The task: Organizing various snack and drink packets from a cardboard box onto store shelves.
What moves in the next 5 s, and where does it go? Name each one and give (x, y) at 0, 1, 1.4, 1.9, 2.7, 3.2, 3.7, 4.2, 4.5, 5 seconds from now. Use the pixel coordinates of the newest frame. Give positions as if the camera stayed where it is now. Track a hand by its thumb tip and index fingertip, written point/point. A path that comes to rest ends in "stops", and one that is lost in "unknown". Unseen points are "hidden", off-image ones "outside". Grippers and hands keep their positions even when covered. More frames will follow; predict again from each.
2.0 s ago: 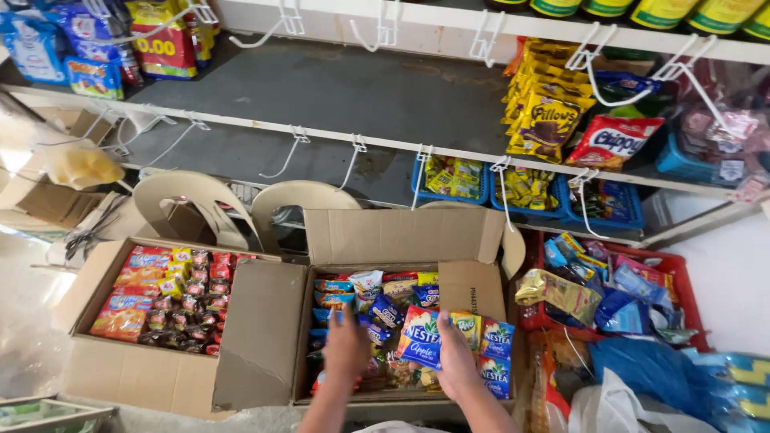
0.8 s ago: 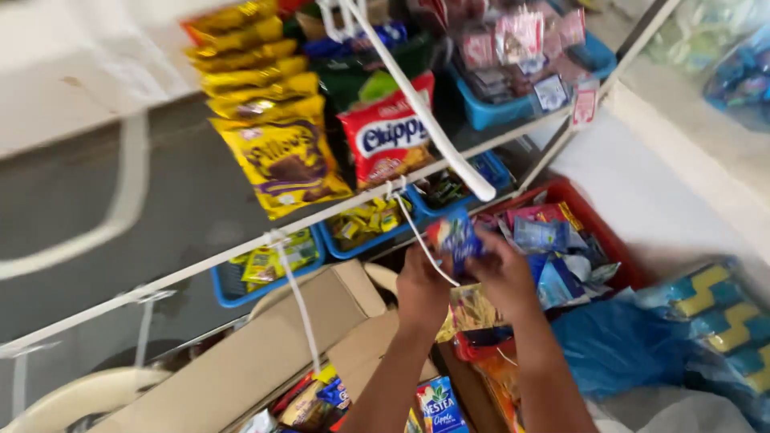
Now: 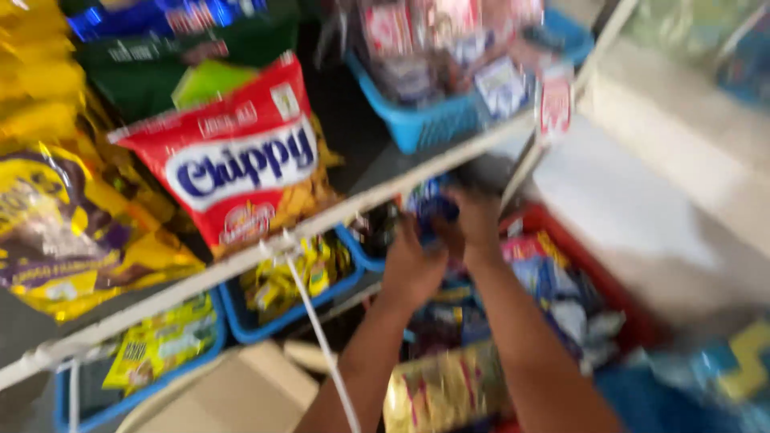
right hand: (434, 217)/(441, 190) (452, 265)/(458, 259) outside outside outside unknown

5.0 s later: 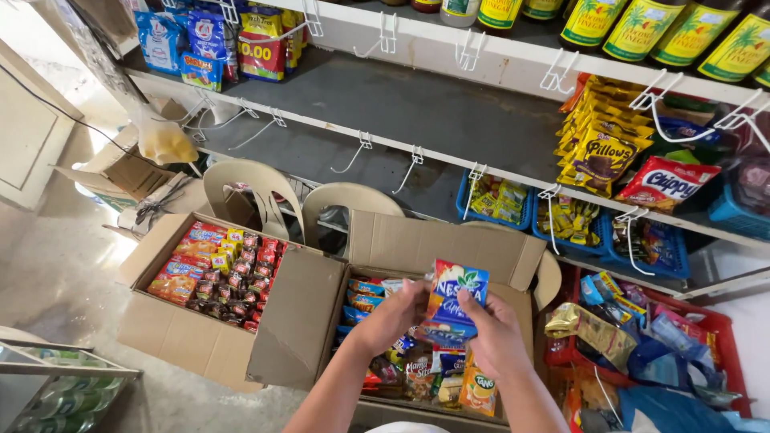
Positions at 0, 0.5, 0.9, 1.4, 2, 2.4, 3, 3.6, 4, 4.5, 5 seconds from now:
blue Nestea apple sachet strip: (455, 303) (456, 309) (449, 311) (449, 340) (450, 271) (484, 317) (489, 312) (481, 325) (499, 327) (578, 344) (662, 346)
left hand: (414, 285)/(444, 289) (456, 320)/(460, 311) (450, 293)/(451, 291) (407, 281)/(455, 311) (450, 308)/(459, 304) (462, 349)/(447, 340) (460, 349)/(453, 329) (470, 349)/(470, 342) (477, 339)/(475, 337) (572, 328)/(558, 330) (653, 333)/(646, 329)
right hand: (466, 295)/(454, 293) (485, 272)/(462, 275) (494, 310)/(450, 312) (446, 354)/(439, 336) (475, 340)/(458, 339) (495, 306)/(477, 300) (506, 295)/(500, 289) (499, 289)/(485, 283) (522, 295)/(506, 288) (607, 337)/(610, 322) (655, 366)/(688, 359)

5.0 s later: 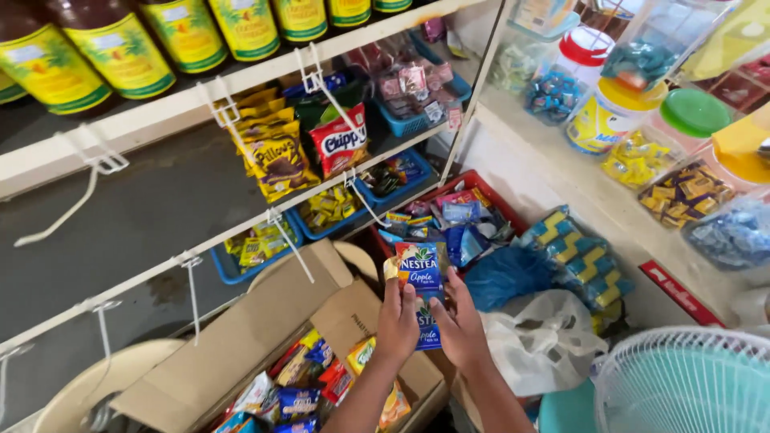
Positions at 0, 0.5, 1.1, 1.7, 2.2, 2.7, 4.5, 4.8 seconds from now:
blue Nestea apple sachet strip: (421, 292) (430, 216) (414, 176) (416, 176) (415, 174) (383, 187) stops
yellow Tang sachets: (363, 355) (363, 355) (363, 355) (363, 355) (363, 355) (363, 355) (329, 352) (309, 347)
orange Tang sachet strip: (392, 407) hidden hidden hidden hidden hidden (332, 391) (308, 409)
left hand: (410, 286)/(408, 280) (421, 234)/(419, 228) (411, 189)/(411, 181) (414, 186)/(409, 175) (428, 211)/(418, 193) (331, 403)/(327, 393) (330, 381)/(319, 367) (320, 374)/(307, 349)
right hand: (434, 302)/(447, 272) (439, 235)/(443, 217) (419, 189)/(418, 167) (409, 184)/(408, 168) (409, 179)/(413, 171) (400, 304)/(403, 300) unknown

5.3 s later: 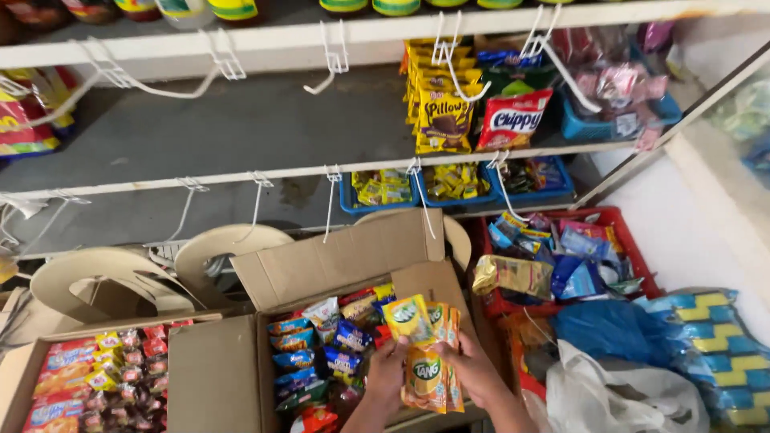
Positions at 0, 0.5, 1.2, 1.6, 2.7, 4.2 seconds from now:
yellow Tang sachets: (408, 319) (405, 340) (416, 333) (403, 336) (388, 344) (398, 344)
orange Tang sachet strip: (431, 361) (453, 344) (460, 372) stops
orange Tang sachet strip: (452, 358) (469, 347) hidden hidden hidden (474, 367)
left hand: (405, 336)/(415, 334) (407, 360)/(406, 349) (405, 358)/(384, 325) (395, 371)/(390, 323) (367, 326)/(407, 326) (385, 332)/(392, 334)
right hand: (439, 341)/(436, 327) (457, 340)/(465, 331) (436, 316)/(418, 316) (429, 319)/(405, 313) (404, 346)/(422, 311) (426, 337)/(411, 329)

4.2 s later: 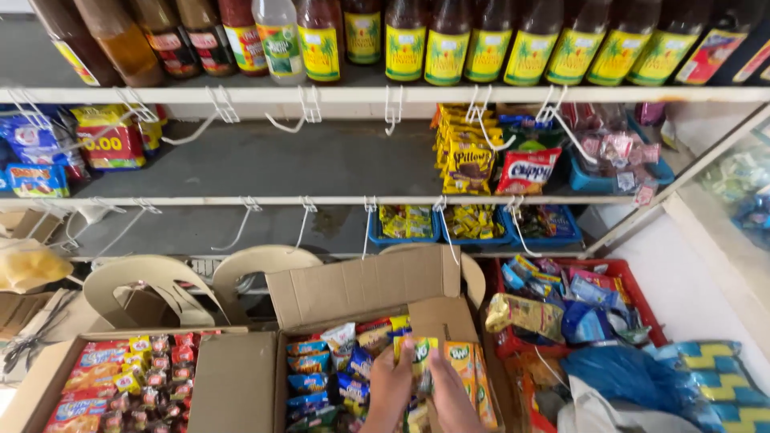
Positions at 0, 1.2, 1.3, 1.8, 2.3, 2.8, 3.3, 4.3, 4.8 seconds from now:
yellow Tang sachets: (416, 357) (457, 364) (457, 363) (465, 361) (481, 338) (544, 254) (545, 228) (532, 222) (522, 216)
orange Tang sachet strip: (464, 382) (464, 382) (464, 382) (464, 382) hidden hidden hidden hidden (477, 355)
left hand: (407, 341)/(412, 346) (441, 357)/(434, 369) (441, 356)/(432, 368) (446, 372)/(447, 371) (473, 350)/(470, 348) (527, 269)/(523, 258) (523, 231)/(523, 219) unknown
right hand: (440, 354)/(426, 350) (475, 356)/(464, 364) (476, 358)/(465, 368) (484, 357)/(472, 361) (494, 348)/(498, 344) (544, 274)/(551, 266) (545, 237)/(553, 227) (537, 235)/(537, 229) (496, 351)/(499, 348)

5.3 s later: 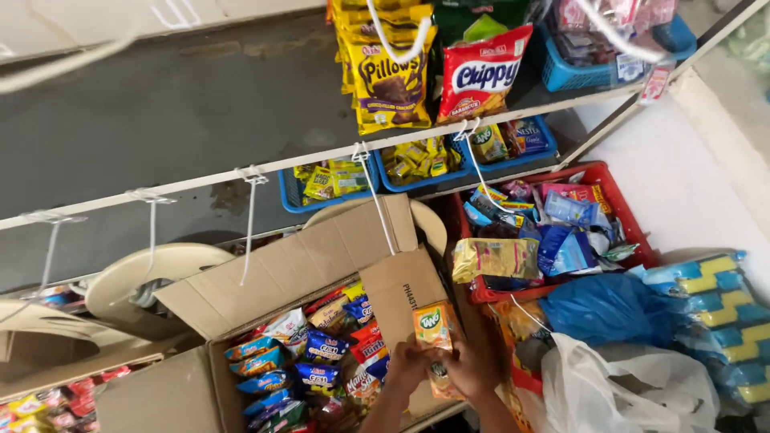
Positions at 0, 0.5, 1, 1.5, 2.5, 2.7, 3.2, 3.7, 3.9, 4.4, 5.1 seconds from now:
orange Tang sachet strip: (437, 346) (395, 362) (331, 349) (304, 373) outside outside outside outside outside outside outside
left hand: (429, 356)/(416, 352) (368, 363)/(371, 363) outside outside/(264, 424) (197, 419)/(253, 394) outside/(286, 423) outside outside outside outside outside/(301, 412)
right hand: (442, 355)/(449, 348) (403, 366)/(394, 350) (349, 365)/(350, 365) (317, 396)/(308, 382) outside outside outside/(299, 414) (335, 403)/(303, 417) (339, 396)/(305, 410) (334, 391)/(294, 407) outside

